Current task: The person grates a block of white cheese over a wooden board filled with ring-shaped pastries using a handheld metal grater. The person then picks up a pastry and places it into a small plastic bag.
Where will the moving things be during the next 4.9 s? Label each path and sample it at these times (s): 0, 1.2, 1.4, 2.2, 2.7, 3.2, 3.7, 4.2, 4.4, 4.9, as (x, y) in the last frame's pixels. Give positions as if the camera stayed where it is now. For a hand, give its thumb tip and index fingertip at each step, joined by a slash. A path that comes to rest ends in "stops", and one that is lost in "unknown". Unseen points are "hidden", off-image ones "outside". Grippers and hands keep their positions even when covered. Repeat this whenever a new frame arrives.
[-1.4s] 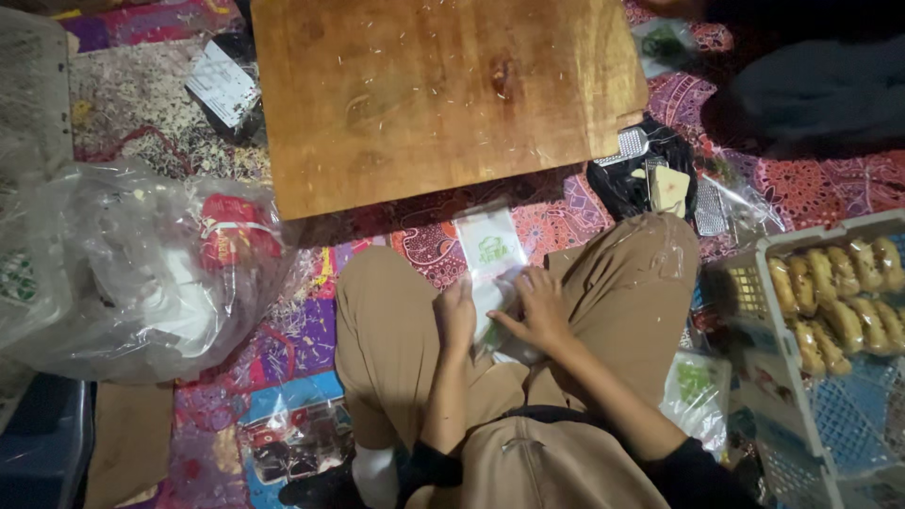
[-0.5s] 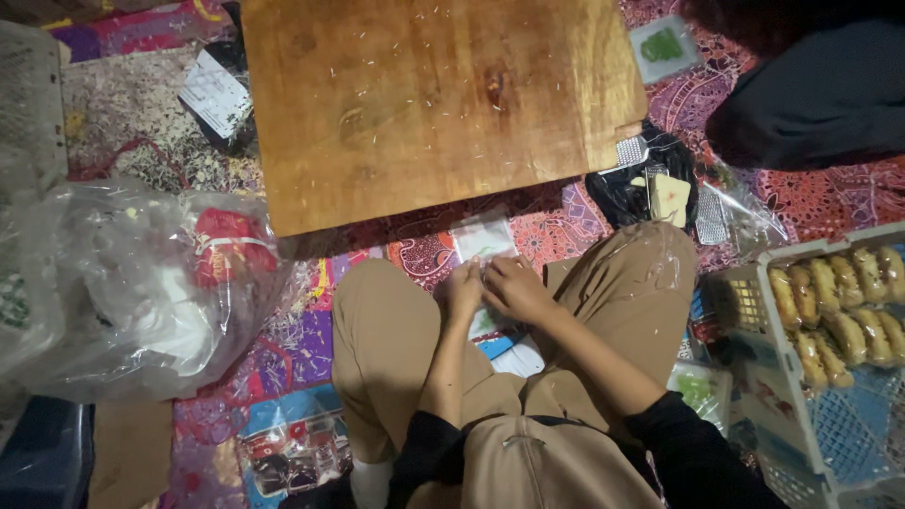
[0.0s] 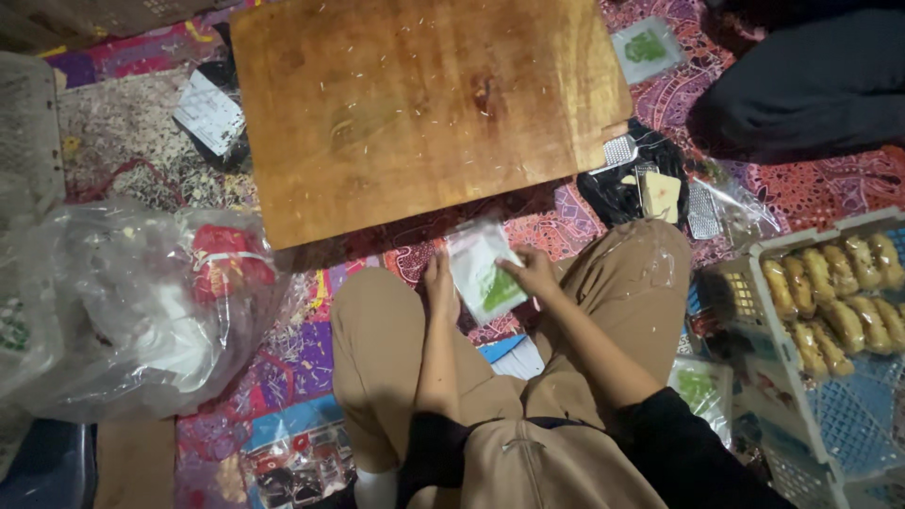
stack of small plastic bags with green logo: (488, 271) (482, 257) (483, 252) (485, 260) stops
block of white cheese: (659, 197) (659, 197) (659, 197) (654, 182) (688, 170) (631, 242) (564, 304) (606, 284) (704, 181) (630, 146)
left hand: (441, 251)/(446, 246) (485, 270)/(457, 255) (483, 271)/(456, 256) (419, 255)/(443, 250) (426, 256)/(451, 252) (544, 281)/(527, 248) (565, 289)/(567, 282) (522, 295)/(516, 267) (443, 289)/(441, 274) (418, 300)/(417, 287)
right hand: (494, 257)/(502, 245) (516, 254)/(524, 237) (523, 264)/(530, 243) (642, 203)/(666, 196) (687, 174)/(696, 170) (653, 251)/(629, 256) (576, 320)/(569, 287) (600, 312)/(598, 279) (671, 192)/(671, 195) (643, 145)/(643, 132)

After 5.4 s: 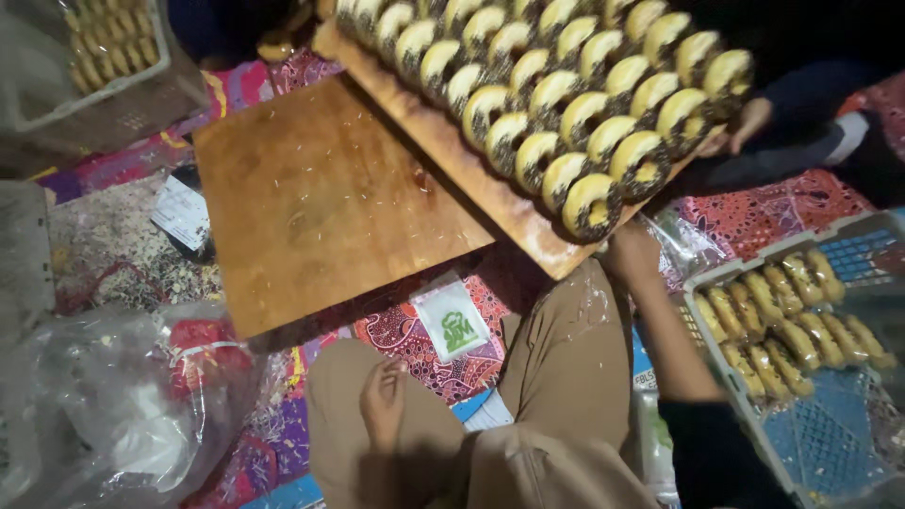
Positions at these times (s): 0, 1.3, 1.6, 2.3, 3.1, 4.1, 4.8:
block of white cheese: hidden (607, 473) (609, 442) (528, 270) (573, 210) (544, 201) (533, 147)
handheld metal grater: hidden (446, 325) (179, 481) (164, 468) (309, 173) (210, 363) (518, 196)
left hand: (401, 369)/(395, 359) (414, 425)/(451, 435) outside (177, 496)/(213, 469) (247, 199)/(267, 221) (201, 353)/(217, 337) (513, 213)/(525, 228)
right hand: (600, 248)/(612, 228) (587, 503)/(585, 445) (669, 430)/(574, 414) (538, 230)/(496, 251) (591, 192)/(578, 189) (543, 185)/(537, 189) (531, 163)/(560, 111)

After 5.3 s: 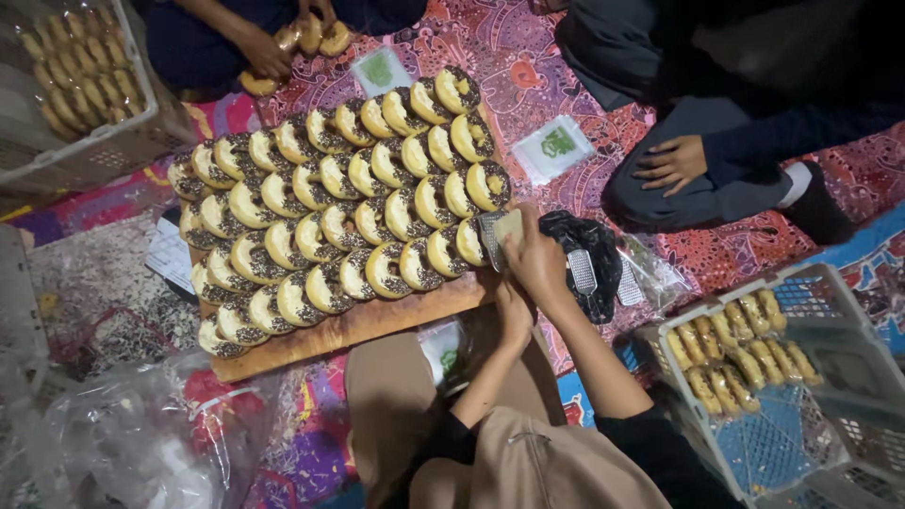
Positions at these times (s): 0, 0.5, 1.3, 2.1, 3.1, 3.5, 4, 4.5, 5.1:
block of white cheese: (509, 229) (502, 232) (495, 231) (475, 238) (450, 248) (425, 267) (420, 260) (392, 269) (362, 283)
handheld metal grater: (493, 242) (492, 248) (472, 254) (487, 308) (448, 314) (421, 275) (408, 310) (397, 290) (362, 288)
left hand: (513, 272)/(528, 263) (511, 278)/(529, 278) (484, 284)/(497, 302) (493, 340)/(504, 363) (455, 343)/(467, 363) (437, 299)/(455, 308) (418, 343)/(429, 365) (412, 313)/(427, 321) (382, 313)/(402, 318)
right hand: (508, 239)/(523, 205) (501, 236)/(515, 199) (493, 237)/(508, 200) (474, 242)/(487, 209) (450, 248)/(462, 214) (420, 270)/(431, 236) (420, 258)/(430, 223) (391, 270)/(400, 236) (358, 288)/(371, 253)

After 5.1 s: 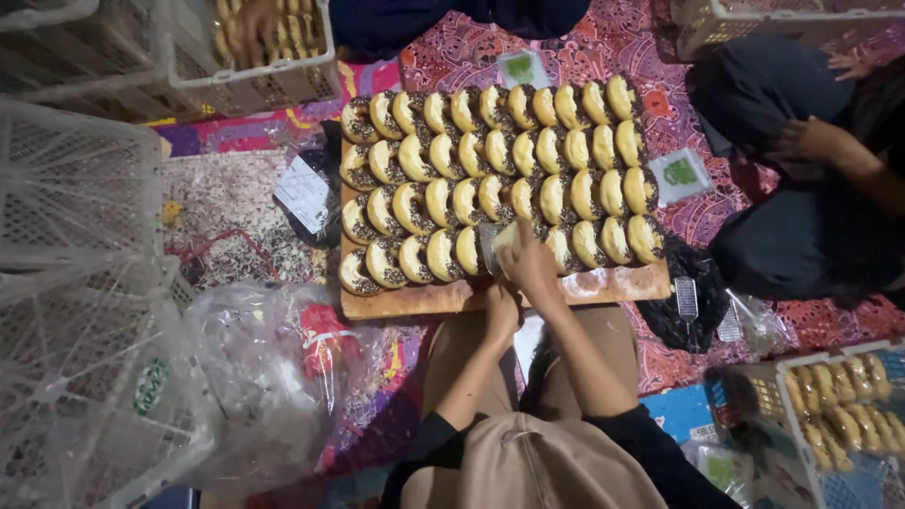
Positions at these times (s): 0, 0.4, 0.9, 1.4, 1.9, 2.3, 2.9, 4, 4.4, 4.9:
block of white cheese: (508, 240) (500, 232) (468, 236) (459, 244) (441, 242) (417, 246) (389, 255) (356, 267) (356, 261) (441, 272)
handheld metal grater: (491, 249) (492, 293) (462, 257) (448, 259) (440, 299) (413, 261) (383, 267) (354, 292) (302, 339) (277, 266)
left hand: (506, 276)/(523, 285) (497, 328)/(505, 351) (478, 290)/(489, 303) (459, 295)/(472, 301) (454, 333)/(461, 352) (427, 289)/(437, 302) (394, 294)/(408, 303) (369, 316)/(387, 326) (316, 373)/(332, 390) (280, 278)/(279, 292)
right hand: (505, 243)/(522, 214) (499, 233)/(512, 203) (468, 241)/(478, 209) (457, 252)/(468, 219) (440, 240)/(449, 207) (415, 253)/(426, 220) (388, 263)/(393, 230) (349, 266)/(360, 233) (347, 262)/(362, 231) (438, 279)/(448, 254)

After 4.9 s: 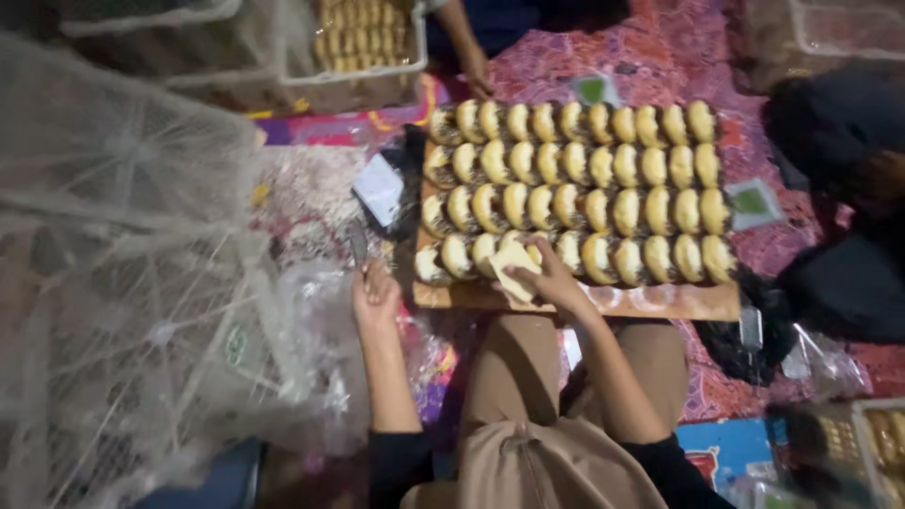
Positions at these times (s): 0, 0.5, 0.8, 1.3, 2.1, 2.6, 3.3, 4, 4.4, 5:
block of white cheese: (515, 266) (776, 220) (775, 177) (735, 182) (728, 189) (703, 185) (673, 188) (646, 194) (645, 196) (610, 182)
handheld metal grater: (359, 245) (703, 201) (715, 204) (703, 201) (689, 206) (681, 231) (651, 211) (627, 215) (605, 216) (581, 233)
left hand: (360, 256)/(359, 269) (699, 231)/(699, 256) (724, 241)/(731, 247) (719, 231)/(726, 236) (694, 237)/(708, 251) (685, 263)/(691, 284) (658, 244)/(662, 259) (636, 248)/(643, 258) (608, 245)/(614, 267) (584, 268)/(588, 286)
right hand: (512, 272)/(521, 250) (773, 217)/(802, 193) (767, 182)/(790, 148) (735, 188)/(747, 164) (726, 195)/(737, 172) (699, 185)/(710, 166) (671, 188)/(683, 168) (643, 194)/(653, 175) (643, 194)/(654, 174) (611, 183)/(618, 165)

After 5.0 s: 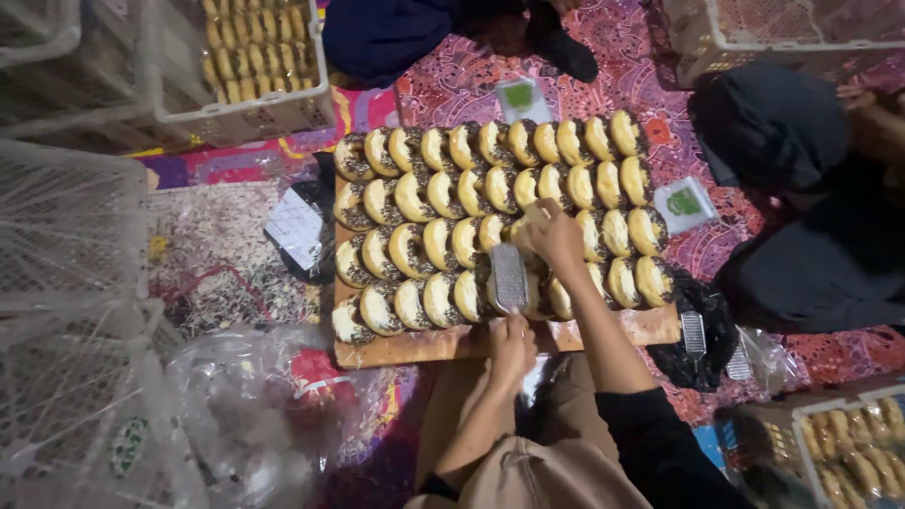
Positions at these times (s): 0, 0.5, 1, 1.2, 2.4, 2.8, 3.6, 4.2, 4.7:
block of white cheese: (530, 222) (500, 226) (473, 241) (472, 229) (410, 245) (403, 238) (360, 255) (355, 250) (456, 338)
handheld metal grater: (508, 276) (493, 258) (463, 250) (465, 263) (403, 258) (386, 279) (355, 271) (354, 306) (219, 332)
left hand: (515, 313)/(520, 333) (508, 288)/(516, 297) (475, 282)/(489, 278) (479, 302)/(487, 315) (419, 284)/(430, 281) (402, 312)/(410, 333) (370, 297)/(381, 310) (362, 338)/(374, 356) (244, 390)/(255, 385)
right hand: (530, 224)/(536, 203) (498, 227)/(503, 209) (472, 244)/(479, 217) (470, 233)/(475, 212) (410, 250)/(414, 229) (397, 243)/(403, 221) (357, 254)/(357, 235) (350, 244)/(356, 227) (464, 358)/(451, 314)

